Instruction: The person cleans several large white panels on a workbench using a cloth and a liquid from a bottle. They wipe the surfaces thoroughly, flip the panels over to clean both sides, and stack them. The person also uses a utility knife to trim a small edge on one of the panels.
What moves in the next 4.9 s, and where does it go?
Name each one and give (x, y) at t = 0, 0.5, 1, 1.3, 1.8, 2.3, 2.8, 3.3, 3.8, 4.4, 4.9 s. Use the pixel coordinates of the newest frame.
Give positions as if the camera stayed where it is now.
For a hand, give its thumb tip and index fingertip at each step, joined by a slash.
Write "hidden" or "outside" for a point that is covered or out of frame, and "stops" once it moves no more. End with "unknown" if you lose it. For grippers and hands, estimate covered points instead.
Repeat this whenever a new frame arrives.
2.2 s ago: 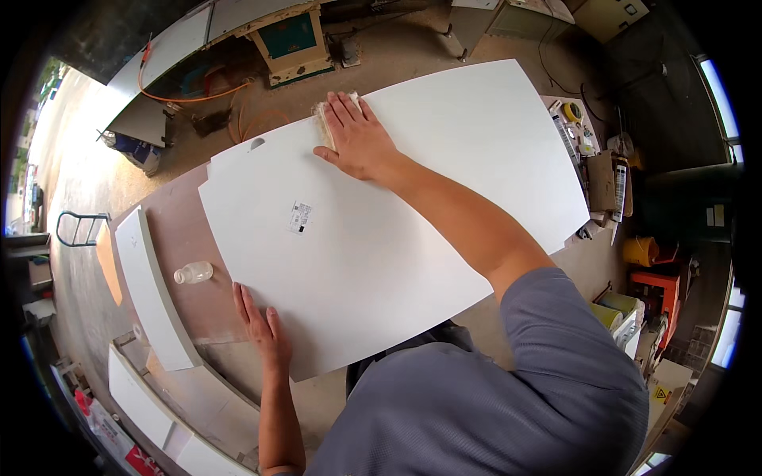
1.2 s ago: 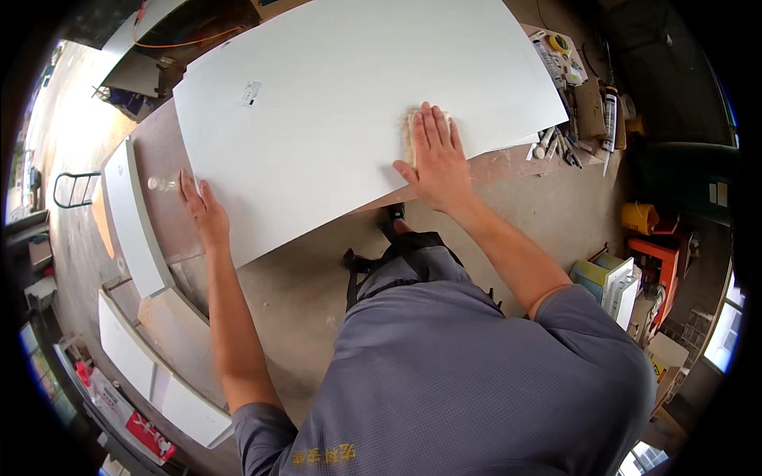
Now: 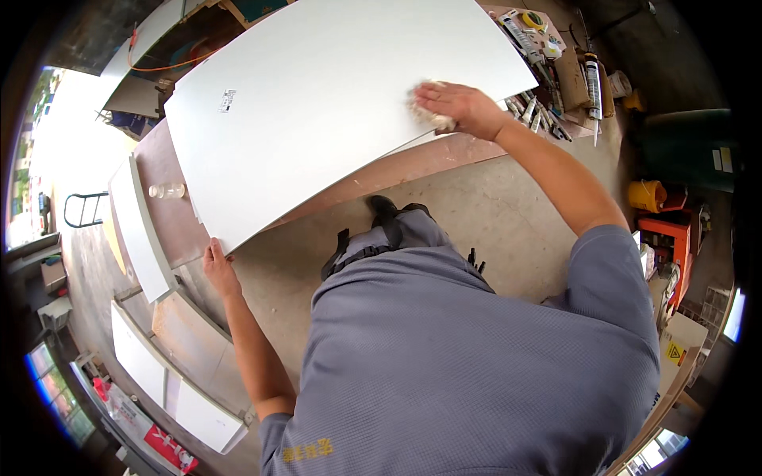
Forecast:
small cream cloth: (429, 109) hidden hidden hidden hidden hidden hidden hidden hidden (141, 303) (144, 298)
large white panel with label: (333, 101) (292, 109) (241, 211) (179, 348) (196, 412) (191, 404) (173, 409) (139, 373) (133, 369) stops
left hand: (212, 240)/(221, 239) (242, 252)/(250, 251) (249, 299)/(251, 286) (224, 355)/(218, 333) (251, 426)/(247, 411) (243, 420)/(244, 410) (207, 415)/(209, 408) (169, 378)/(173, 372) (158, 368)/(169, 370) (169, 371)/(175, 374) (166, 370)/(171, 374)
right hand: (440, 125)/(418, 100) (519, 37)/(525, 48) (535, 50)/(529, 62) (393, 47)/(398, 39) (139, 219)/(147, 195) (136, 289)/(145, 278) (129, 315)/(136, 308) (115, 283)/(122, 277) (124, 292)/(131, 297) (138, 308)/(145, 304) (138, 302)/(145, 296)

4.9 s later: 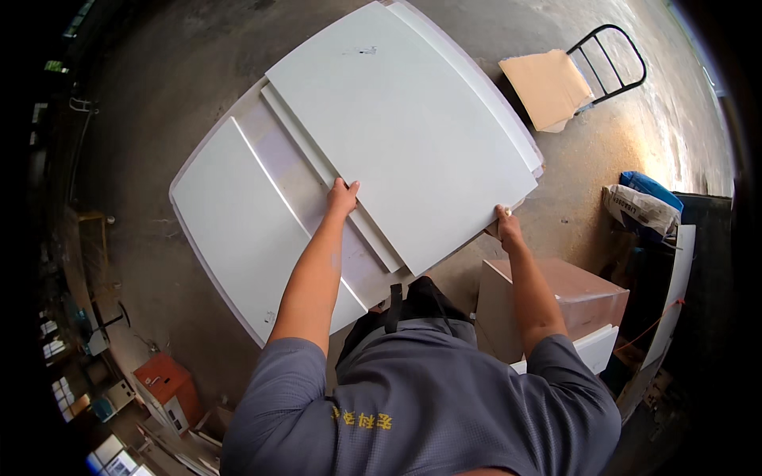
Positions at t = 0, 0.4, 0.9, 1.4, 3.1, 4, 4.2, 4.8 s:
small cream cloth: (498, 223) (410, 285) (389, 305) (393, 290) hidden (499, 250) (514, 237) (510, 207)
large white panel with label: (405, 133) (485, 91) stops
white panel with hinge holes: (244, 226) (244, 226) (261, 265) (259, 261) (472, 101) (393, 145) (402, 139) (399, 129)
left hand: (358, 180)/(348, 188) (270, 303)/(253, 311) (301, 342)/(298, 346) (294, 332)/(300, 333) (514, 206)/(496, 180) (359, 238)/(363, 252) (375, 233)/(374, 242) (395, 224)/(356, 201)
right hand: (498, 206)/(494, 211) (402, 285)/(402, 285) (382, 303)/(385, 299) (385, 282)/(392, 290) (522, 251)/(522, 219) (497, 229)/(489, 218) (508, 218)/(500, 207) (501, 195)/(519, 177)

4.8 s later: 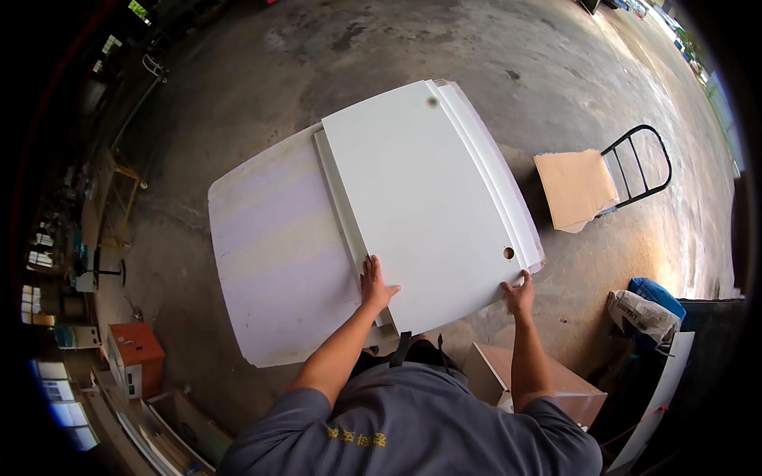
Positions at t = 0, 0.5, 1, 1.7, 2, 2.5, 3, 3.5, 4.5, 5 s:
small cream cloth: (508, 297) (511, 300) (503, 306) (424, 466) (425, 464) (419, 469) (428, 471) (445, 459) (494, 375) (496, 364)
white panel with hinge holes: (423, 205) (424, 209) (433, 209) (429, 219) stops
narrow white panel: (553, 447) (553, 447) (553, 447) (511, 459) (513, 449) (508, 454) (506, 449) (495, 431) (462, 336) (464, 321)
left hand: (399, 287)/(371, 257) (401, 288)/(377, 258) (404, 285)/(386, 250) (432, 342)/(448, 320) (459, 436)/(472, 423) (448, 442)/(452, 427) (453, 437)/(440, 428) (445, 419)/(443, 411) (374, 342)/(370, 339) (362, 337)/(364, 336)
right hand: (503, 285)/(525, 271) (507, 285)/(525, 271) (502, 288)/(524, 280) (439, 466)/(444, 471) (443, 462)/(446, 463) (436, 465)/(435, 463) (447, 464)/(443, 459) (463, 454)/(456, 450) (504, 351)/(494, 353) (500, 340)/(490, 345)

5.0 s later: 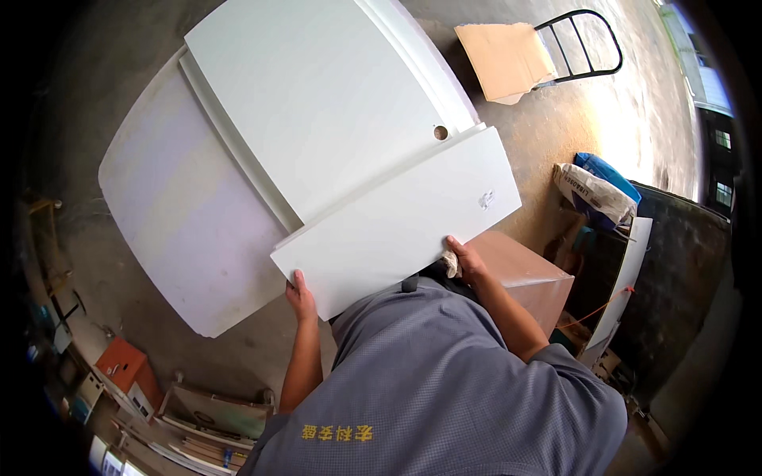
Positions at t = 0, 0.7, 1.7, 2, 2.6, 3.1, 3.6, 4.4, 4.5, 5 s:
small cream cloth: (451, 263) (486, 194) (498, 178) (452, 177) (217, 209) (435, 72) (409, 62) (276, 150) (269, 151) (258, 152)
white panel with hinge holes: (321, 101) (321, 101) (321, 101) (321, 101) (321, 101) (346, 72) (333, 88) (217, 174) (212, 178) (205, 179)
narrow white panel: (402, 220) (382, 176) (376, 181) (337, 225) (203, 293) (223, 275) (220, 291) (217, 308) stops
left hand: (294, 271)/(297, 267) (270, 247)/(267, 243) (289, 249)/(288, 249) (295, 317)/(307, 316) (260, 360)/(266, 347) (267, 354)/(278, 343) (281, 355)/(291, 343) (274, 367)/(289, 353) (274, 368)/(289, 354) (268, 369)/(280, 356)
right hand: (449, 235)/(438, 241) (477, 168)/(491, 162) (499, 143)/(485, 148) (434, 140)/(428, 141) (193, 212)/(203, 195) (420, 54)/(433, 46) (387, 52)/(398, 40) (248, 149)/(267, 120) (243, 150)/(259, 125) (240, 157)/(248, 128)

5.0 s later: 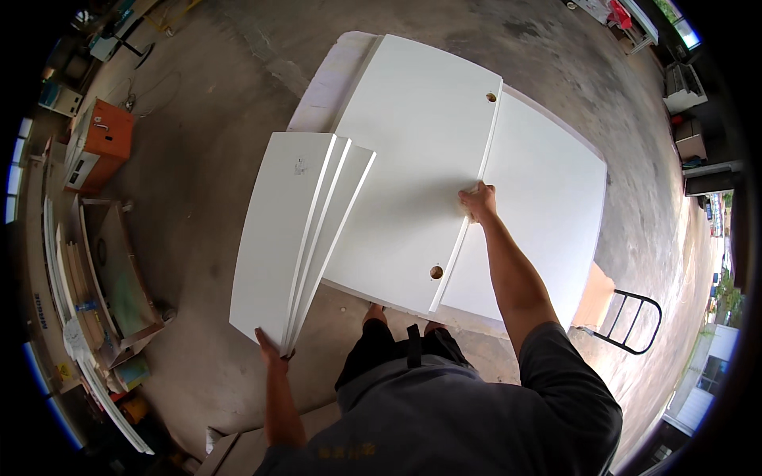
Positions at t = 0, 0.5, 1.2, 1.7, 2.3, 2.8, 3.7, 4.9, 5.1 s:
small cream cloth: (466, 205) (367, 164) (523, 297) (580, 338) (576, 293) (584, 221) (558, 343) (556, 317) (560, 315)
white panel with hinge holes: (417, 167) (410, 149) stops
narrow white panel: (280, 236) (276, 233) (401, 267) (527, 291) (538, 234) (547, 155) (545, 163) stops
narrow white panel: (319, 220) (332, 229) (462, 320) (492, 298) (492, 298) (492, 298) (499, 293) (531, 217) (531, 217)
narrow white panel: (343, 208) (342, 221) hidden hidden (520, 335) (520, 335) (520, 335) (510, 284) (513, 282)
left hand: (256, 328)/(268, 328) (258, 331)/(269, 329) (291, 299)/(290, 292) (461, 275)/(439, 283) (473, 220)/(454, 203) (489, 134)/(474, 118) (446, 282)/(436, 259) (435, 276)/(415, 256) (436, 272)/(416, 252)
right hand: (457, 193)/(475, 184) (338, 144)/(365, 130) (519, 267)/(513, 274) (584, 316)/(577, 333) (581, 277)/(584, 277) (586, 206)/(590, 207) (559, 326)/(573, 320) (560, 303)/(569, 298) (564, 301)/(572, 296)

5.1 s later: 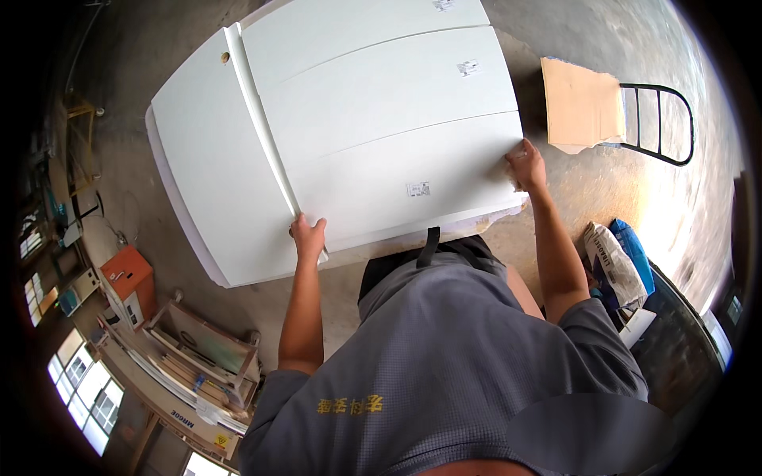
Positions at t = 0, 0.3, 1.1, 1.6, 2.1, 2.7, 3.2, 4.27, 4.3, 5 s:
small cream cloth: (514, 174) (460, 264) (431, 249) (441, 249) hidden hidden hidden hidden hidden (508, 261)
white panel with hinge holes: (223, 167) (223, 167) (223, 167) (223, 167) (229, 170) (242, 175) (232, 174) (272, 187) (274, 186) (392, 134)
narrow white panel: (357, 30) (362, 13) (361, 6) (347, 19) (347, 19) (347, 19) (347, 19) (347, 19) (347, 19) hidden
narrow white panel: (407, 178) (425, 177) (414, 187) (423, 183) (404, 192) (404, 192) (404, 192) (404, 192) (404, 192) hidden
left hand: (323, 220)/(302, 213) (334, 65)/(314, 43) (365, 5)/outside (384, 81)/(366, 58) (242, 263)/(232, 271) (242, 263)/(244, 267) (236, 259)/(221, 262) (287, 283)/(284, 283) (288, 283)/(286, 284) (340, 243)/(335, 249)
right hand: (510, 154)/(523, 140) (450, 235)/(446, 252) (427, 225)/(425, 242) (429, 222)/(424, 236) (331, 242)/(330, 231) (322, 253)/(332, 243) (309, 277)/(310, 265) (386, 275)/(399, 263) (386, 276)/(399, 264) (494, 236)/(493, 230)

